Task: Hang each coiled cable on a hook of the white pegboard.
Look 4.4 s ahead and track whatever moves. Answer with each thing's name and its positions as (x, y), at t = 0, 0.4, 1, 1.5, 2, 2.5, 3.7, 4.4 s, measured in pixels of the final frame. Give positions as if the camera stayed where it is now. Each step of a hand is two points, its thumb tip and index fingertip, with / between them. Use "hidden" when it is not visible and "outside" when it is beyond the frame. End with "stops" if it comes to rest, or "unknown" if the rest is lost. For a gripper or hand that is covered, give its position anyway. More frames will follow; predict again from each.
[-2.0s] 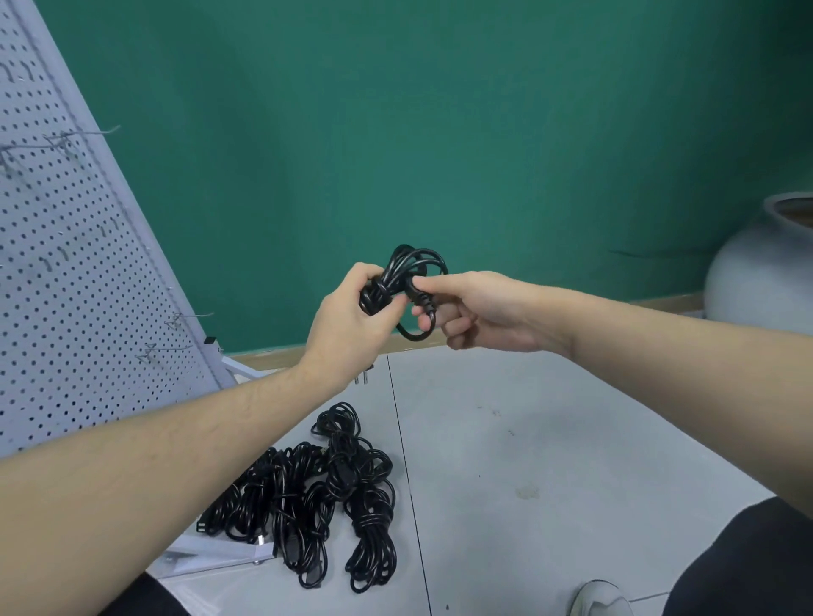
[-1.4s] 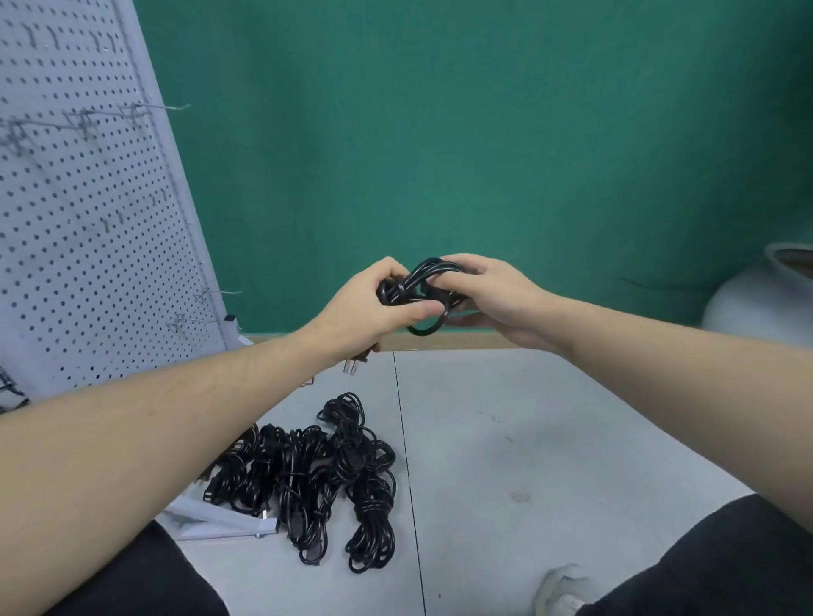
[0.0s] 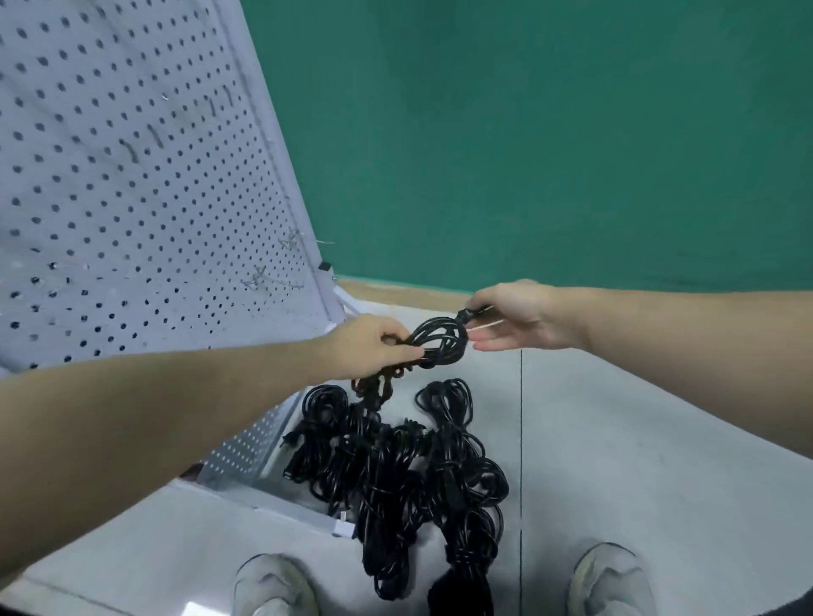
small coiled black power cord: (413, 352) (408, 384) hidden hidden (380, 378) stops
long coiled black power cable: (448, 432) (448, 432) (448, 432) (450, 408) (464, 271) outside hidden hidden
left hand: (423, 345)/(412, 351) (406, 395)/(395, 386) (445, 392)/(433, 381) (439, 389)/(441, 373) (441, 236)/(426, 210) outside outside (395, 422)/(393, 411)
right hand: (469, 309)/(467, 316) (444, 357)/(437, 356) (460, 386)/(461, 370) (460, 379)/(462, 377) (457, 263)/(454, 253) outside outside (408, 401)/(422, 398)

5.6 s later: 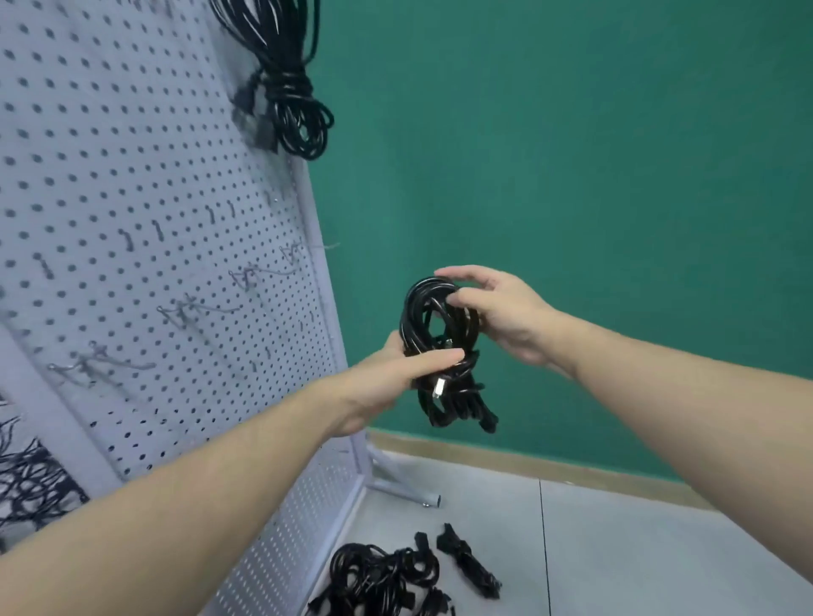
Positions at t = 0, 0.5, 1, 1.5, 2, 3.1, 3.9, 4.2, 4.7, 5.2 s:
small coiled black power cord: (409, 565) (409, 565) (409, 565) (409, 565) (409, 565) (409, 556) (404, 360) (304, 153) outside outside
bulky coiled black power cable: (442, 349) (351, 136) outside outside (160, 67) stops
left hand: (468, 347)/(438, 334) (402, 150)/(343, 149) outside outside (317, 182)/(299, 140) (404, 577)/(391, 547) (422, 387)/(392, 357) (337, 189)/(325, 166) outside outside
right hand: (450, 307)/(434, 282) (372, 91)/(348, 56) outside outside (376, 110)/(348, 126) (434, 567)/(425, 551) (419, 360)/(424, 341) (350, 160)/(367, 125) outside outside

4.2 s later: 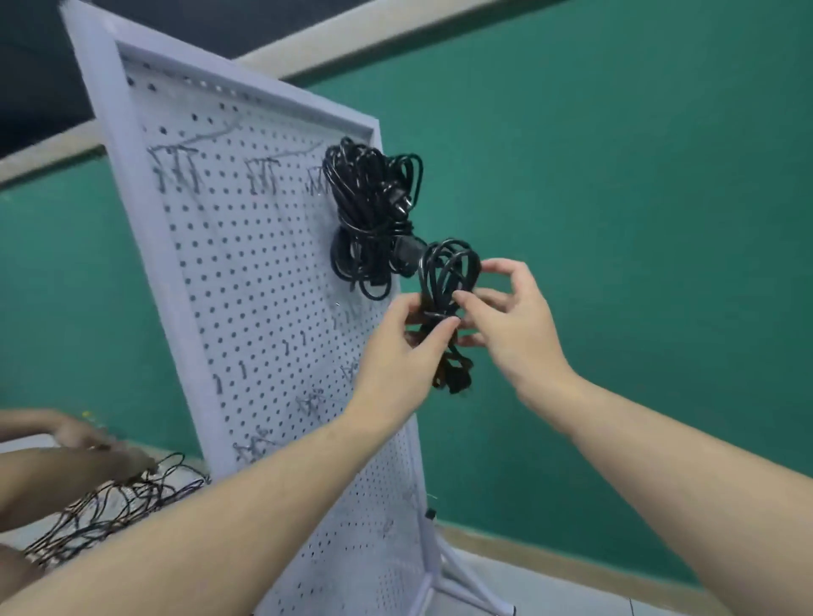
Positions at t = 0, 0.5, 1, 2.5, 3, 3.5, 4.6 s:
small coiled black power cord: (445, 305) (323, 111) (328, 148) hidden hidden (311, 215) (311, 215)
thick coiled black power cable: hidden hidden hidden outside outside (461, 502) (300, 197)
left hand: (452, 318)/(444, 303) (345, 146)/(330, 139) (342, 163)/(283, 123) outside outside (448, 487)/(428, 451) (231, 96)/(211, 81)
right hand: (460, 296)/(475, 274) (323, 130)/(342, 90) (327, 154)/(341, 129) outside outside (465, 461)/(458, 437) (305, 126)/(279, 46)

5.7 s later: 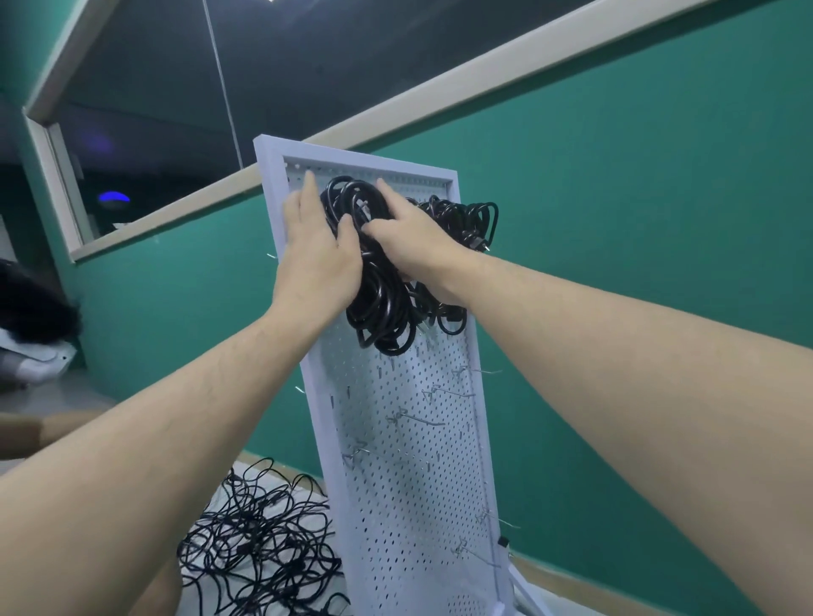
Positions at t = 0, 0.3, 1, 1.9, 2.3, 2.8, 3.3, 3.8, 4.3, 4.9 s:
thick coiled black power cable: (372, 267) (358, 279) stops
thick coiled black power cable: hidden hidden outside outside (559, 595) (488, 518) (409, 473) (373, 499) stops
left hand: (344, 210)/(305, 168) (398, 336)/(375, 282) outside outside outside/(548, 567) (520, 554)/(464, 503) (429, 494)/(373, 456) (455, 546)/(394, 483) outside outside
right hand: (370, 230)/(379, 176) (438, 296)/(429, 242) outside outside (567, 575)/(562, 563) (495, 502)/(502, 462) (415, 459)/(417, 411) (458, 516)/(446, 454) outside outside

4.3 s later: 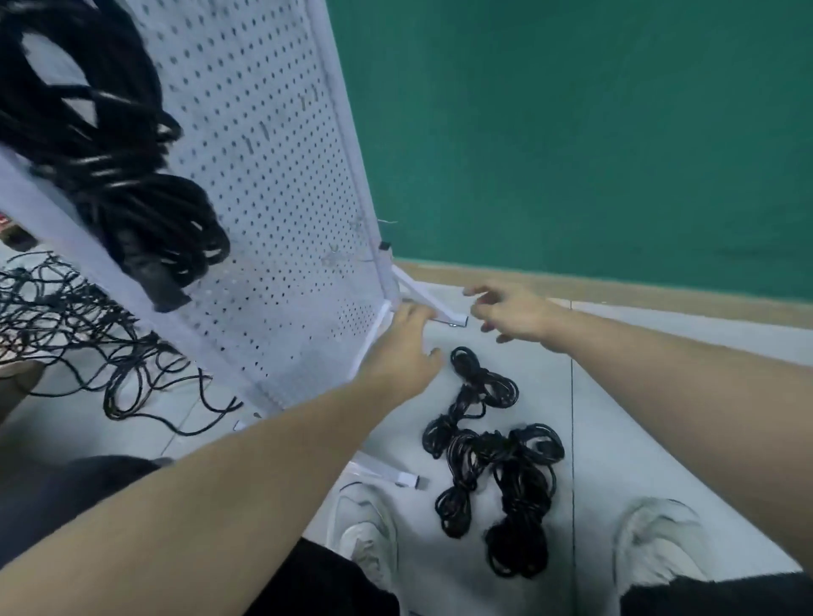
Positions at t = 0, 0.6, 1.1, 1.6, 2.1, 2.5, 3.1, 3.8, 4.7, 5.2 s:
small coiled black power cord: (448, 422) (460, 406) (425, 292) (327, 65) (209, 39) (209, 105) stops
small coiled black power cord: (483, 377) (483, 377) (483, 377) (483, 377) (483, 377) (483, 377) (483, 377) (494, 365) (432, 175) (344, 6)
left hand: (437, 346)/(435, 313) (459, 401)/(460, 397) (425, 276)/(417, 274) (315, 91)/(288, 61) (200, 60)/(213, 61) (326, 205)/(323, 217) (455, 362)/(450, 348) (485, 371)/(486, 365) (441, 158)/(428, 151) (355, 0)/outside
right hand: (479, 308)/(465, 295) (487, 390)/(479, 386) (429, 307)/(437, 270) (317, 116)/(326, 62) (217, 78)/(215, 13) (318, 181)/(315, 125) (505, 365)/(496, 354) (503, 363)/(493, 355) (431, 121)/(448, 128) outside

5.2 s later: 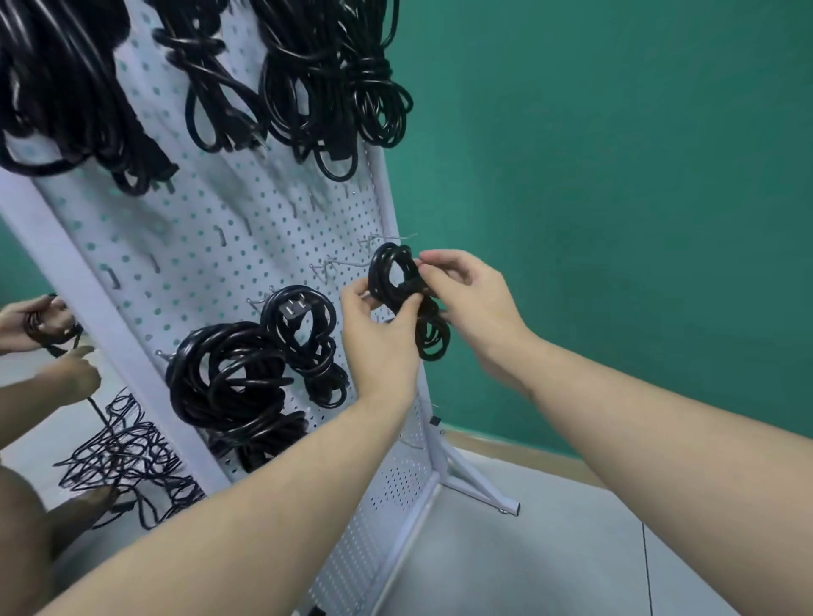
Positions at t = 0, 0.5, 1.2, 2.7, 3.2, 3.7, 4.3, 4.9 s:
small coiled black power cord: (409, 298) (366, 297) stops
small coiled black power cord: outside outside outside (559, 514) (521, 404) (459, 294) (408, 269) (398, 279)
left hand: (417, 293)/(386, 283) (368, 292)/(325, 261) (503, 481)/(497, 443) (565, 503)/(561, 473) (521, 380)/(518, 347) (445, 264)/(447, 277) (401, 267)/(378, 252) (494, 479)/(503, 475)
right hand: (423, 268)/(420, 260) (378, 267)/(367, 265) (520, 458)/(511, 439) (567, 478)/(563, 480) (510, 362)/(516, 360) (473, 265)/(464, 245) (417, 247)/(406, 230) (528, 434)/(521, 428)

